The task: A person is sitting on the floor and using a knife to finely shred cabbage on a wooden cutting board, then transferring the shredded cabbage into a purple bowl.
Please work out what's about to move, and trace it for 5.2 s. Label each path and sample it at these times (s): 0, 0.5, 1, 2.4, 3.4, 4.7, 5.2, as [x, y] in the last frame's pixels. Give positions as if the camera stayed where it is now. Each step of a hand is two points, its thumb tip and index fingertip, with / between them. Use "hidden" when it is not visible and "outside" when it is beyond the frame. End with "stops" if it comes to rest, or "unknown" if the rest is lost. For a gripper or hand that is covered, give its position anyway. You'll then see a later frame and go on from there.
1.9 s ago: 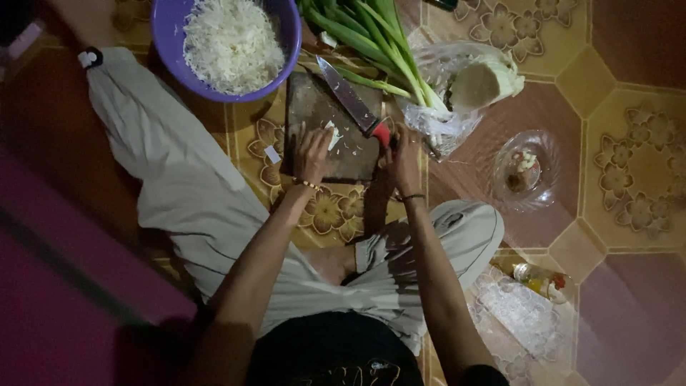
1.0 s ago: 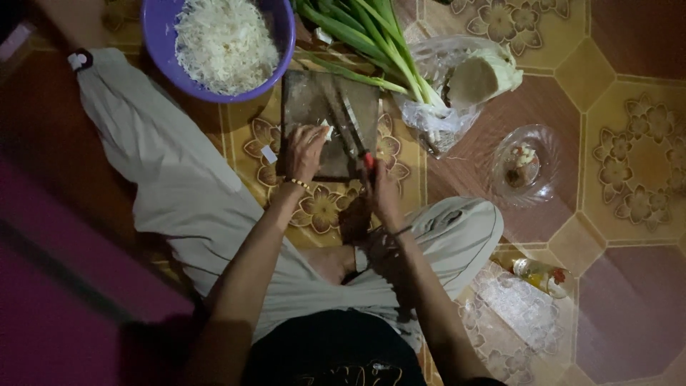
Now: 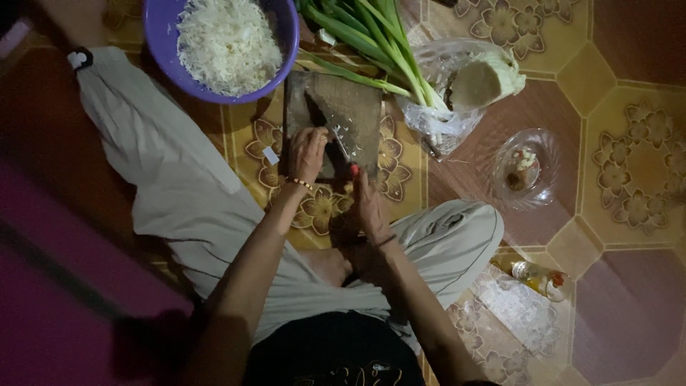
kitchen knife with red and black handle: [344, 152] [344, 151] [345, 159] [349, 169] [345, 166] [345, 158] [351, 163]
left hand: [328, 137]/[328, 131] [325, 141]/[325, 132] [323, 137]/[327, 131] [321, 142]/[309, 109] [319, 143]/[309, 107] [324, 132]/[321, 110] [323, 135]/[321, 117]
right hand: [364, 191]/[360, 167] [358, 195]/[360, 168] [360, 196]/[355, 174] [360, 205]/[366, 186] [357, 204]/[360, 190] [355, 192]/[355, 178] [360, 199]/[363, 187]

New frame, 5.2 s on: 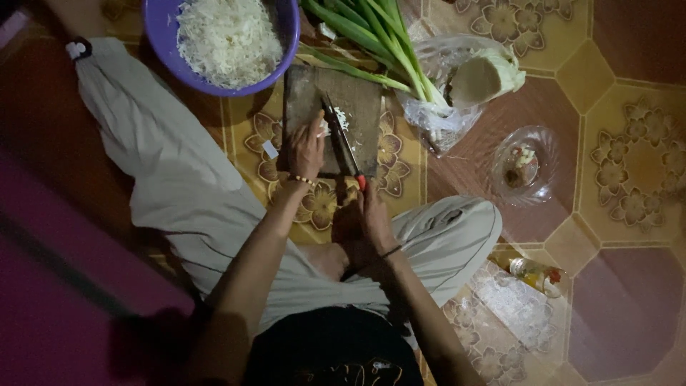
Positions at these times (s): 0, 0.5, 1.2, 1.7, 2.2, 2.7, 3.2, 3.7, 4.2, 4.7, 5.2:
kitchen knife with red and black handle: [352, 159] [349, 168] [344, 157] [342, 165] [337, 155] [344, 169] [337, 156] [347, 168] [357, 164] stops
left hand: [323, 131]/[322, 112] [317, 136]/[316, 102] [318, 137]/[312, 106] [318, 138]/[313, 103] [319, 135]/[316, 106] [317, 136]/[319, 108] [319, 131]/[320, 108] [317, 131]/[307, 102] [323, 135]/[325, 108] [324, 133]/[327, 116] [321, 123]/[313, 111]
right hand: [360, 196]/[364, 183] [363, 211]/[368, 185] [357, 194]/[358, 174] [358, 207]/[361, 180] [346, 193]/[348, 170] [357, 212]/[359, 188] [347, 188]/[348, 174] [357, 204]/[361, 190] stops

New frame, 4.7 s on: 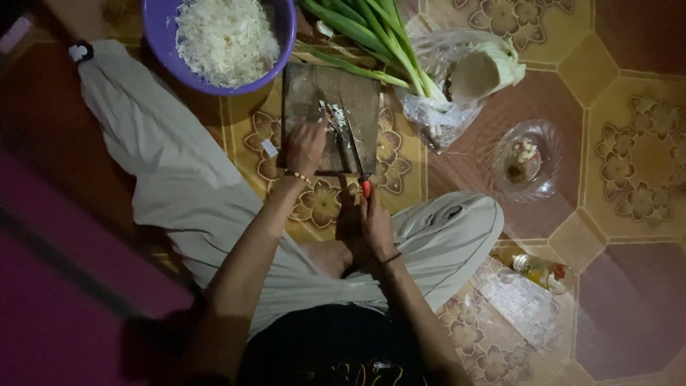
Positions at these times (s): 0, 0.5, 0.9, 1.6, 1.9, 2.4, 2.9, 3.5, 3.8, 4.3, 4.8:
kitchen knife with red and black handle: [358, 162] [357, 162] [355, 162] [347, 167] [346, 168] [342, 158] [338, 154] [337, 149] [340, 163] [339, 159] [336, 151]
left hand: [325, 131]/[327, 113] [320, 120]/[313, 109] [325, 126]/[319, 107] [325, 126]/[309, 102] [322, 126]/[310, 101] [320, 127]/[309, 103] stops
right hand: [361, 200]/[367, 187] [360, 201]/[366, 189] [361, 202]/[367, 187] [353, 206]/[360, 190] [359, 206]/[363, 189] [354, 195]/[355, 175] [347, 192]/[349, 171] [344, 182]/[345, 173] [352, 204]/[356, 185] [347, 193]/[350, 180] [345, 188]/[348, 168]

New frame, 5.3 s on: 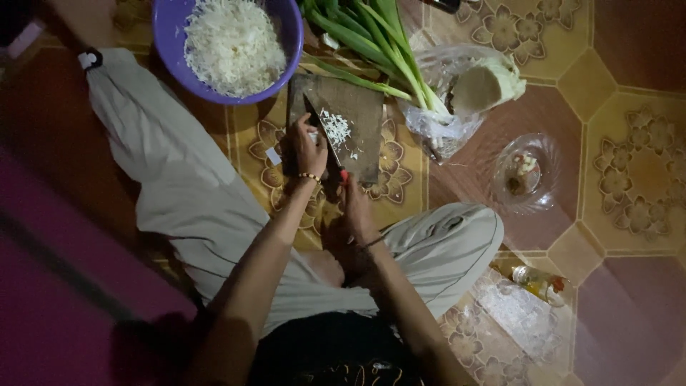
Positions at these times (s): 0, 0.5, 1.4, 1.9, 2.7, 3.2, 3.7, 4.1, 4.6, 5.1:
kitchen knife with red and black handle: [336, 158] [336, 165] [362, 204] [362, 204] [345, 189] [349, 191] [352, 187] [360, 170] [353, 168] [347, 172]
small white piece of cabbage: [313, 136] [312, 139] [324, 150] [319, 150] [311, 148] [320, 147] [327, 144] [333, 131] [330, 133] [321, 133]
left hand: [318, 136]/[311, 115] [317, 139]/[311, 117] [328, 151]/[323, 137] [322, 150]/[316, 135] [313, 150]/[308, 135] [322, 149]/[318, 133] [329, 150]/[330, 130] [335, 134]/[330, 115] [333, 134]/[327, 111] [323, 135]/[314, 118]
right hand: [341, 192]/[345, 179] [344, 187]/[344, 184] outside outside [351, 227]/[361, 204] [358, 230]/[368, 202] [356, 209]/[358, 203] [365, 202]/[368, 199] [362, 206]/[367, 190] [359, 211]/[359, 186]

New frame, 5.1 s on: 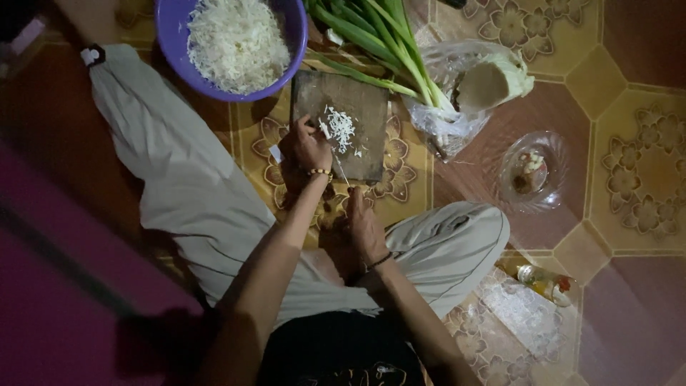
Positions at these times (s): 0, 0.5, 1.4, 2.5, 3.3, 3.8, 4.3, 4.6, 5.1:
right hand: [355, 211]/[355, 186] [349, 195]/[351, 172] [352, 209]/[351, 189] [346, 200]/[349, 183] [352, 189]/[349, 186] [351, 202]/[349, 179] [346, 210]/[349, 202] [349, 202]/[348, 181] [349, 205]/[348, 184]

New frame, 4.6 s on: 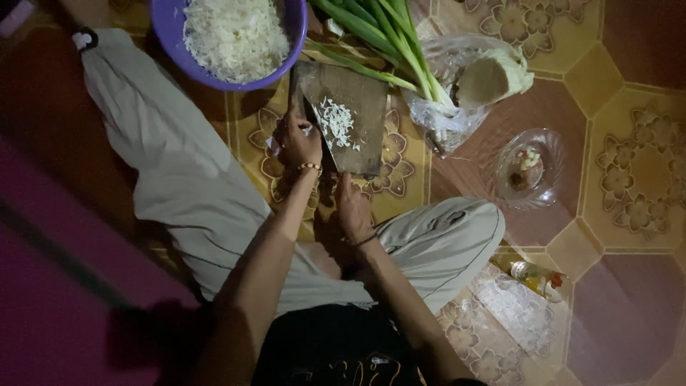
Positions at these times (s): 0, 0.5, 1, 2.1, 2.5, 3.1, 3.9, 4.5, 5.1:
kitchen knife with red and black handle: [332, 159] [334, 165] [337, 167] [331, 159] [343, 153] [353, 162] [354, 161] [340, 169] [351, 171]
small white piece of cabbage: [307, 130] [306, 128] [305, 126] [305, 130] [311, 132] [314, 128] [321, 135] stops
left hand: [311, 128]/[297, 102] [308, 124]/[296, 104] [312, 127]/[299, 103] [308, 125]/[296, 105] [319, 145]/[306, 114] [316, 129]/[312, 112] [318, 136]/[310, 115] [317, 137]/[305, 115] [319, 137]/[311, 115]
right hand: [347, 193]/[346, 172] [347, 196]/[347, 175] [352, 205]/[349, 182] [344, 191]/[346, 169] [344, 179]/[350, 173] [355, 191]/[359, 178] [356, 192]/[359, 184] [347, 207]/[356, 188] [349, 196]/[356, 186]

